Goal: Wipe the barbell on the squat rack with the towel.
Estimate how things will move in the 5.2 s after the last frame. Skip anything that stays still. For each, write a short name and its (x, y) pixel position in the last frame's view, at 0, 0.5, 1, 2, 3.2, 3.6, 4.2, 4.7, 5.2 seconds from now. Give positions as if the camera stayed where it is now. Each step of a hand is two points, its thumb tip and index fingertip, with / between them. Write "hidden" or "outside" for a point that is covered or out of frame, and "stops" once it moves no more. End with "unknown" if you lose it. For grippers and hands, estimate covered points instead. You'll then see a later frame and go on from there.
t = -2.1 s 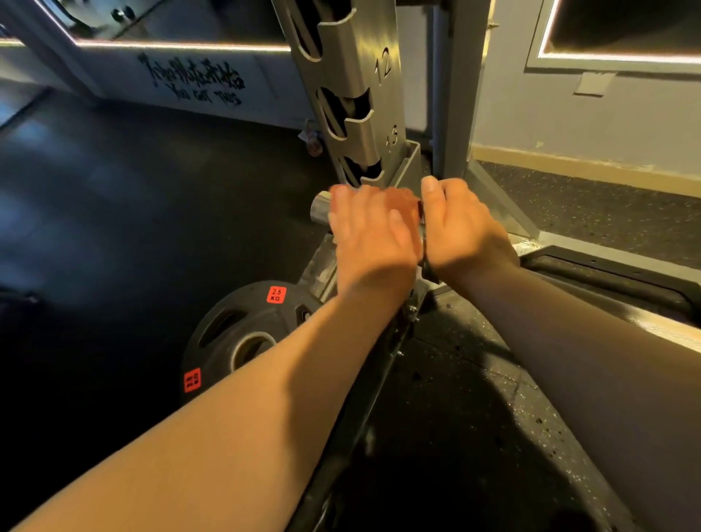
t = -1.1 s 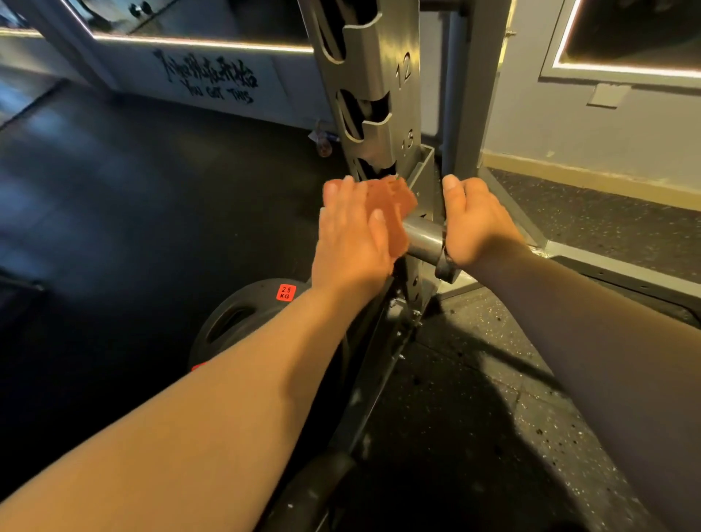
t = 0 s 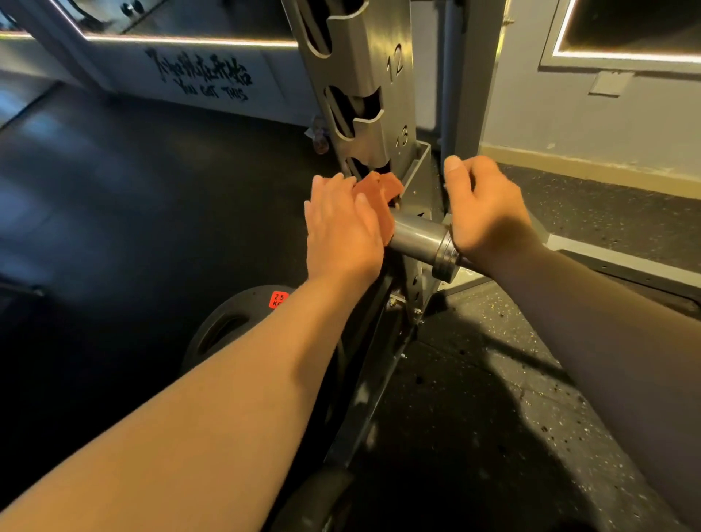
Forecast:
reddish-orange towel: (372, 203) (381, 213) (410, 220) (403, 219) (528, 251) (604, 282) outside outside hidden
left hand: (359, 195)/(356, 180) (368, 210)/(364, 187) (395, 228)/(397, 203) (438, 234)/(399, 204) (523, 278)/(530, 261) unknown
right hand: (451, 161)/(445, 182) (456, 170)/(446, 179) (475, 163)/(463, 173) (472, 163)/(464, 174) (597, 223)/(593, 213) (663, 202)/(635, 187) outside outside unknown

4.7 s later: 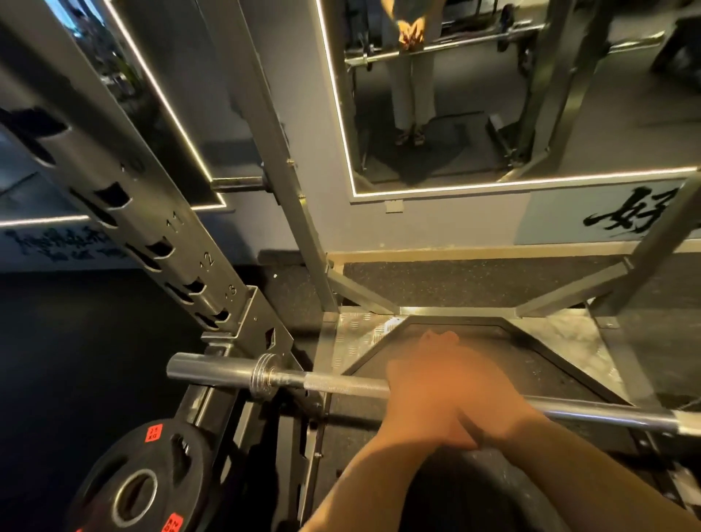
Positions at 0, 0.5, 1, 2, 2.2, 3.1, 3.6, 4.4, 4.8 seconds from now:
reddish-orange towel: (436, 367) (437, 324) (443, 153) hidden hidden hidden hidden hidden hidden
left hand: (445, 370)/(447, 342) (414, 272)/(435, 293) outside/(381, 26) unknown
right hand: (435, 355)/(425, 366) (440, 264)/(420, 278) (492, 12)/(429, 106) unknown

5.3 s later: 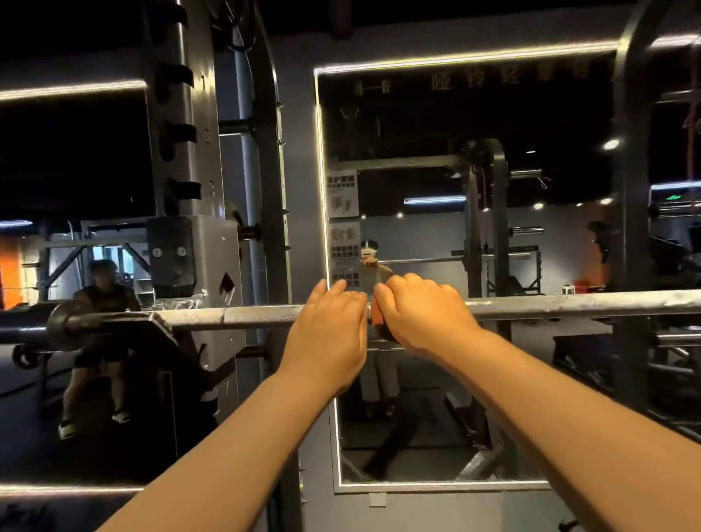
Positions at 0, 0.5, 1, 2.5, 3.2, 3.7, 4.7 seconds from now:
reddish-orange towel: (383, 312) (388, 321) (385, 312) (398, 290) (397, 307) (390, 298) (424, 303)
left hand: (369, 307)/(369, 292) (376, 305)/(371, 283) (375, 306)/(371, 303) (378, 302)/(371, 309) (369, 308)/(370, 305) (370, 314)/(362, 306) (363, 308)/(364, 305)
right hand: (376, 290)/(382, 293) (375, 283)/(379, 294) (375, 285)/(378, 293) (392, 310)/(392, 290) (396, 312)/(398, 296) (381, 306)/(388, 299) (421, 306)/(423, 288)

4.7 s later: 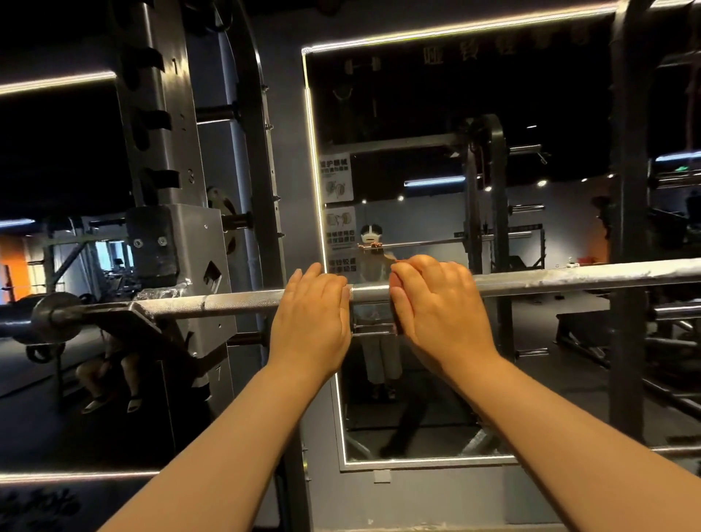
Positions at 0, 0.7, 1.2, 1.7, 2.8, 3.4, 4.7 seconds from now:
reddish-orange towel: (403, 283) (380, 286) (389, 291) (410, 289) (431, 278) (379, 281) (425, 277)
left hand: (341, 291)/(345, 288) (361, 287)/(362, 287) (360, 292)/(357, 290) (356, 291)/(357, 291) (333, 296)/(338, 288) stops
right hand: (399, 286)/(403, 269) (370, 268)/(375, 274) (378, 283)/(387, 274) (406, 295)/(406, 272) (411, 295)/(422, 270) (355, 299)/(362, 277) (400, 283)/(407, 265)

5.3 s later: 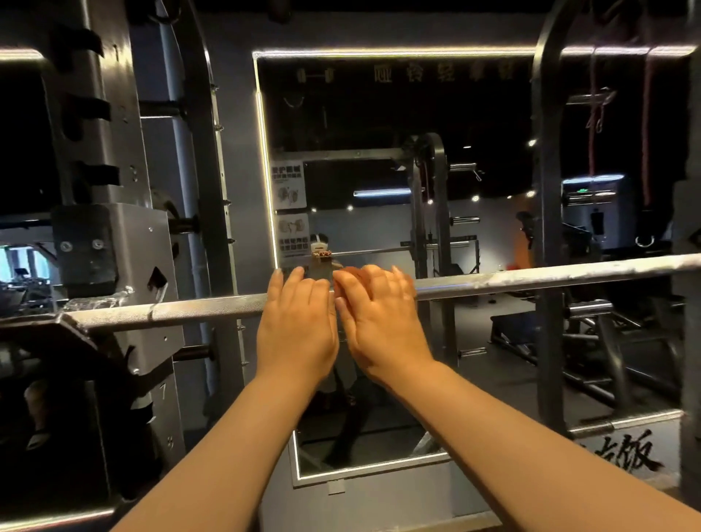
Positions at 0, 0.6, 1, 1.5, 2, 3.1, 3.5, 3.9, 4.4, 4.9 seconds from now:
reddish-orange towel: (353, 281) (380, 279) (405, 272) (440, 271) (444, 271) (503, 262) (454, 287) (473, 279) (497, 272) (516, 268)
left hand: (327, 295)/(324, 291) (349, 297)/(344, 288) (363, 284)/(358, 300) (360, 288)/(354, 298) (380, 292)/(371, 286) (402, 286)/(390, 293) (414, 286)/(404, 292) (413, 285)/(404, 291) (421, 284)/(413, 296) (430, 285)/(416, 288)
right hand: (342, 295)/(345, 273) (385, 304)/(379, 270) (397, 290)/(396, 268) (434, 290)/(433, 265) (449, 302)/(445, 271) (490, 261)/(485, 264) (441, 265)/(441, 269) (473, 268)/(464, 278) (497, 278)/(489, 263) (524, 269)/(508, 259)

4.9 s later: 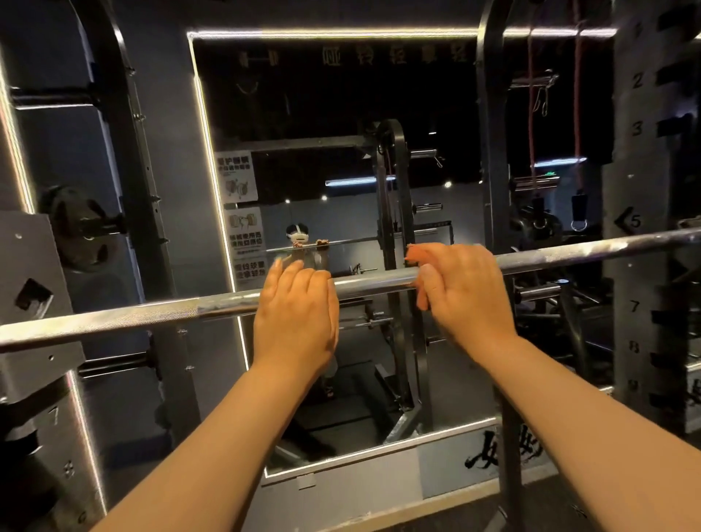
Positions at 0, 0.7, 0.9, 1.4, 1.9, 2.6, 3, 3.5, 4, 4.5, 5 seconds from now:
reddish-orange towel: (423, 263) (383, 266) (428, 263) (392, 268) (429, 264) (403, 264) (438, 257) (448, 252) (489, 245) (471, 267) (464, 264)
left hand: (327, 287)/(322, 289) (347, 285)/(336, 290) (345, 283)/(337, 290) (345, 283)/(337, 289) (346, 282)/(338, 285) (345, 282)/(340, 291) (345, 281)/(340, 289) (351, 281)/(344, 287) (386, 282)/(376, 279) (400, 277)/(396, 289) (400, 277)/(394, 283)
right hand: (428, 264)/(417, 254) (371, 289)/(368, 263) (429, 267)/(417, 253) (395, 269)/(393, 259) (435, 264)/(424, 261) (399, 280)/(394, 257) (424, 260)/(422, 257) (439, 265)/(432, 254) (481, 260)/(471, 252) (468, 262)/(473, 252) (472, 260)/(471, 249)

